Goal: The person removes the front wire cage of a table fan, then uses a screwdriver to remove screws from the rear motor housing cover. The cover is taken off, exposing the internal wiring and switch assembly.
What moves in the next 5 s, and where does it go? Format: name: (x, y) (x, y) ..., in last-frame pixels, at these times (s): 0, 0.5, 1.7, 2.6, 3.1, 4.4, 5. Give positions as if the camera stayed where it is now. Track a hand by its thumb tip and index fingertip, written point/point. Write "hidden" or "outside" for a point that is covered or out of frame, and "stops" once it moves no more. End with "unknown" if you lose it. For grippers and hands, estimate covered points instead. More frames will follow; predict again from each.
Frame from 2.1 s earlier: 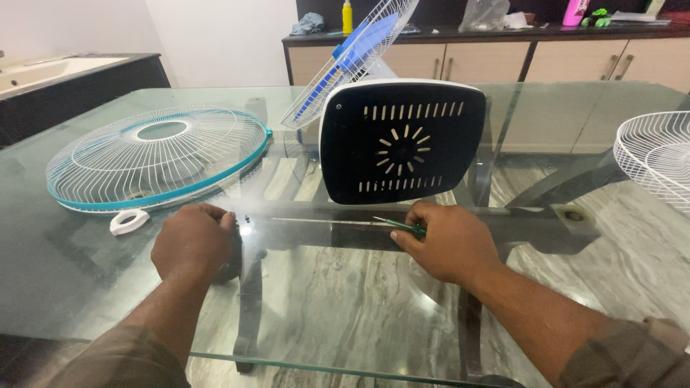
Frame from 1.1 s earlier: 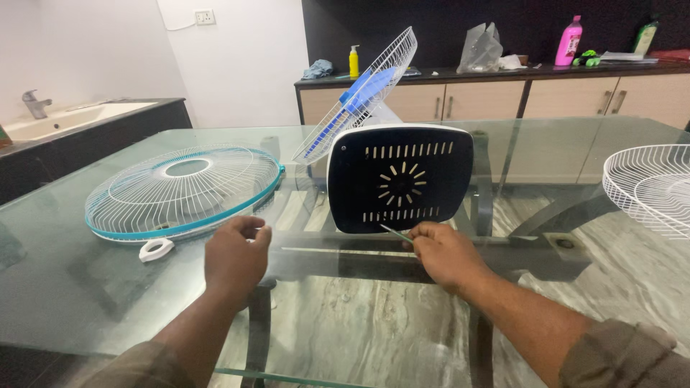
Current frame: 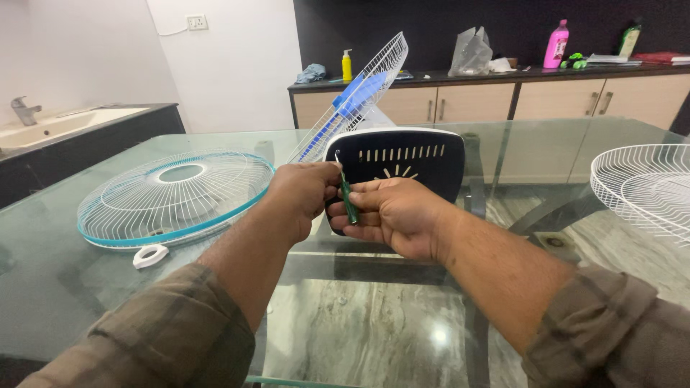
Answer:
green-handled screwdriver: (346, 194) (350, 193) (350, 188) (346, 191) (352, 186) (354, 182) (356, 175)
left hand: (336, 166)/(340, 176) (338, 165)/(340, 175) (337, 166)/(339, 149) (333, 162)/(318, 149) (341, 163)/(337, 152) (334, 157)/(320, 148) (328, 149)/(323, 151)
right hand: (355, 191)/(338, 198) (357, 191)/(338, 198) (343, 189)/(345, 192) (354, 187)/(344, 193) (348, 201)/(352, 200) (354, 184)/(353, 184) (356, 175)/(357, 179)

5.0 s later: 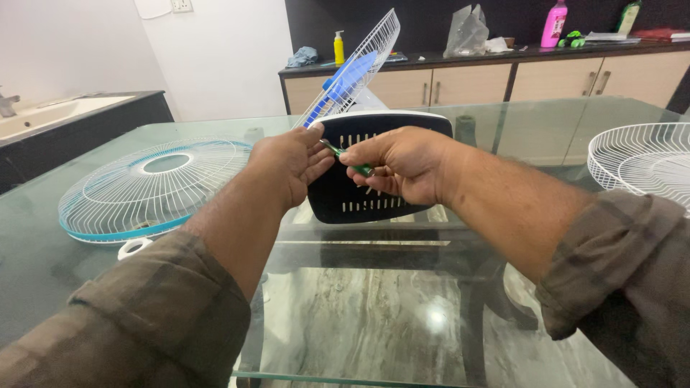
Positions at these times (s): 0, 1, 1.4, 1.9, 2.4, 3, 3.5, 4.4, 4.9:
green-handled screwdriver: (344, 155) (341, 170) (341, 175) (338, 164) (338, 163) (339, 164) (338, 166) (336, 166) (337, 157)
right hand: (344, 155)/(346, 160) (338, 171)/(337, 178) (330, 159)/(334, 170) (334, 168)/(341, 169) (337, 158)/(336, 163) (346, 156)/(332, 167) (342, 153)/(335, 169) (346, 152)/(329, 161) (329, 161)/(337, 163)

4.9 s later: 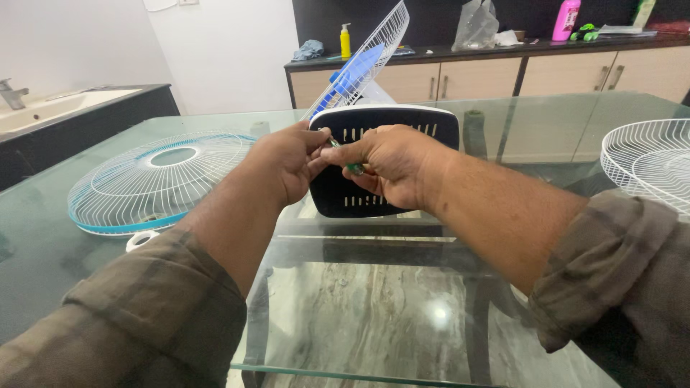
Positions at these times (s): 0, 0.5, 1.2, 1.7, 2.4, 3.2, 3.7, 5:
green-handled screwdriver: (340, 149) (337, 154) (471, 175) (473, 181) (477, 182) (476, 181) (471, 183) (449, 95)
black vented cover plate: (383, 123) (383, 123) (386, 159) (383, 153) (367, 157) stops
small metal screw: (318, 130) (320, 129) (314, 125) hidden hidden (297, 122) hidden (304, 120)
left hand: (322, 130)/(312, 121) (317, 134)/(315, 121) (320, 130)/(316, 120) (312, 123)/(305, 124) (287, 120)/(299, 126) (301, 124)/(293, 127) (301, 122)/(292, 126) (307, 130)/(298, 112)
right hand: (332, 152)/(340, 154) (335, 164)/(343, 158) (463, 179)/(468, 166) (468, 186)/(472, 174) (472, 187)/(476, 175) (472, 186)/(476, 175) (468, 187)/(466, 176) (429, 137)/(443, 120)

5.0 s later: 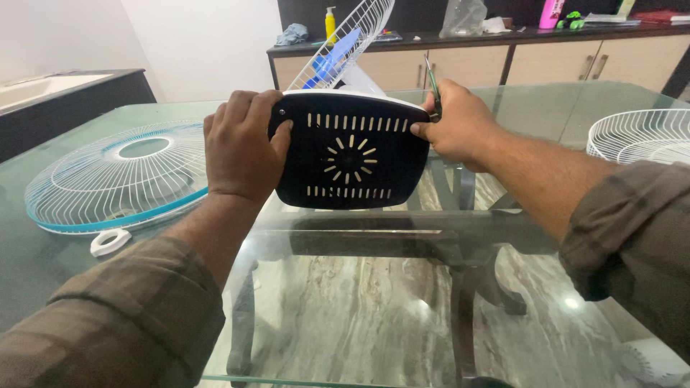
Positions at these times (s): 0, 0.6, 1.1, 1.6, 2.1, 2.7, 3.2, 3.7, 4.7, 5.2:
green-handled screwdriver: (433, 86) (433, 88) (437, 89) (447, 165) (445, 167) (460, 167) (445, 169) (441, 172) (474, 204) (484, 199)
black vented cover plate: (350, 153) (349, 153) (350, 152) (349, 154) (347, 154) (350, 150) (350, 152) (348, 156) (494, 99) (490, 160)
white table fan with blue blades: (351, 86) (350, 86) (351, 84) (346, 84) (343, 81) (343, 81) (350, 83) (349, 86) (342, 97) (346, 100)
small metal screw: (282, 112) (277, 112) (249, 159) (223, 200) (200, 238) stops
left hand: (287, 123)/(276, 104) (281, 113)/(276, 114) (273, 111)/(268, 110) (201, 209)/(192, 208) (199, 245)/(194, 239) (221, 213)/(208, 195) (293, 198)/(275, 179) (295, 196)/(275, 187) (301, 198)/(288, 188) (304, 199)/(294, 192)
right hand: (414, 130)/(427, 113) (414, 128)/(428, 114) (415, 127)/(431, 115) (410, 173)/(431, 175) (411, 184)/(431, 182) (427, 185)/(443, 177) (416, 182)/(424, 174) (409, 188)/(423, 184) (487, 159)/(479, 168) (499, 166)/(490, 176)

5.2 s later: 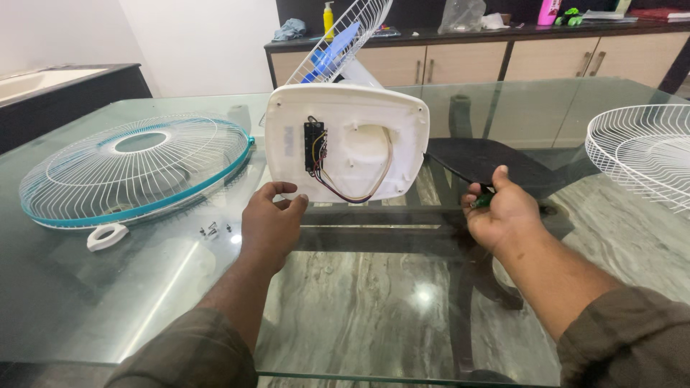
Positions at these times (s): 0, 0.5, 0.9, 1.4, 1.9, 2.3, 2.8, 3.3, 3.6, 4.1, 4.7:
green-handled screwdriver: (483, 199) (477, 188) (472, 178) (465, 164) (382, 207) (387, 201) (366, 206) (359, 218) (356, 215) (358, 220) (359, 226)
black vented cover plate: (491, 162) (502, 166) (497, 172) (496, 177) stops
white table fan with blue blades: (348, 99) (350, 101) (349, 100) (348, 98) (348, 98) (350, 101) (366, 100) stops
left hand: (305, 198)/(294, 191) (310, 202)/(289, 182) (308, 200)/(293, 182) (301, 197)/(291, 190) (304, 201)/(296, 189) (318, 186)/(304, 163) (340, 210)/(328, 166) (333, 213)/(329, 172) (334, 211)/(332, 172) (335, 214)/(334, 171) (345, 189)/(349, 195)
right hand: (499, 167)/(490, 177) (502, 181)/(554, 216) (504, 193)/(569, 207) (448, 175)/(455, 168) (379, 219)/(374, 210) (387, 213)/(376, 210) (371, 218)/(365, 217) (350, 202)/(343, 213) (345, 205)/(343, 213) (347, 204)/(343, 213) (346, 202)/(336, 218)

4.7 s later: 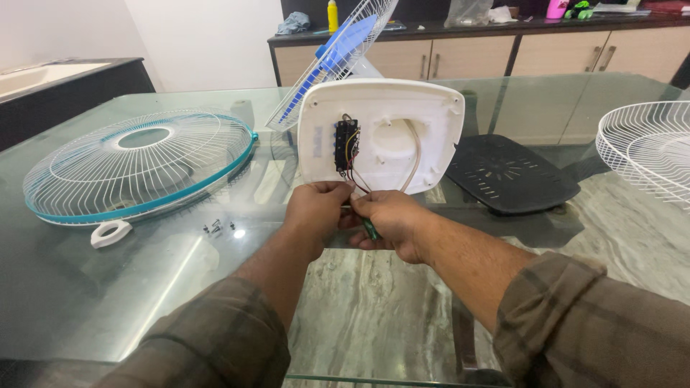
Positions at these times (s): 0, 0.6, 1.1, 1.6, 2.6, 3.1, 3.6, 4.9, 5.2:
green-handled screwdriver: (364, 220) (353, 208) (348, 206) (350, 208) (352, 208) (346, 214) (359, 211) stops
left hand: (350, 182)/(354, 189) (343, 182)/(338, 176) (345, 187)/(335, 177) (342, 184)/(342, 178) (343, 178)/(350, 180) (338, 178)/(346, 180) (339, 168)/(346, 180) (336, 177)/(345, 181) (335, 178)/(344, 182)
right hand: (352, 196)/(341, 212) (355, 211)/(346, 209) (340, 214)/(350, 214) (353, 218)/(358, 208) (346, 226)/(358, 204) (350, 229)/(349, 211) (362, 224)/(355, 210) (363, 217)/(350, 210) (363, 218)/(349, 209)

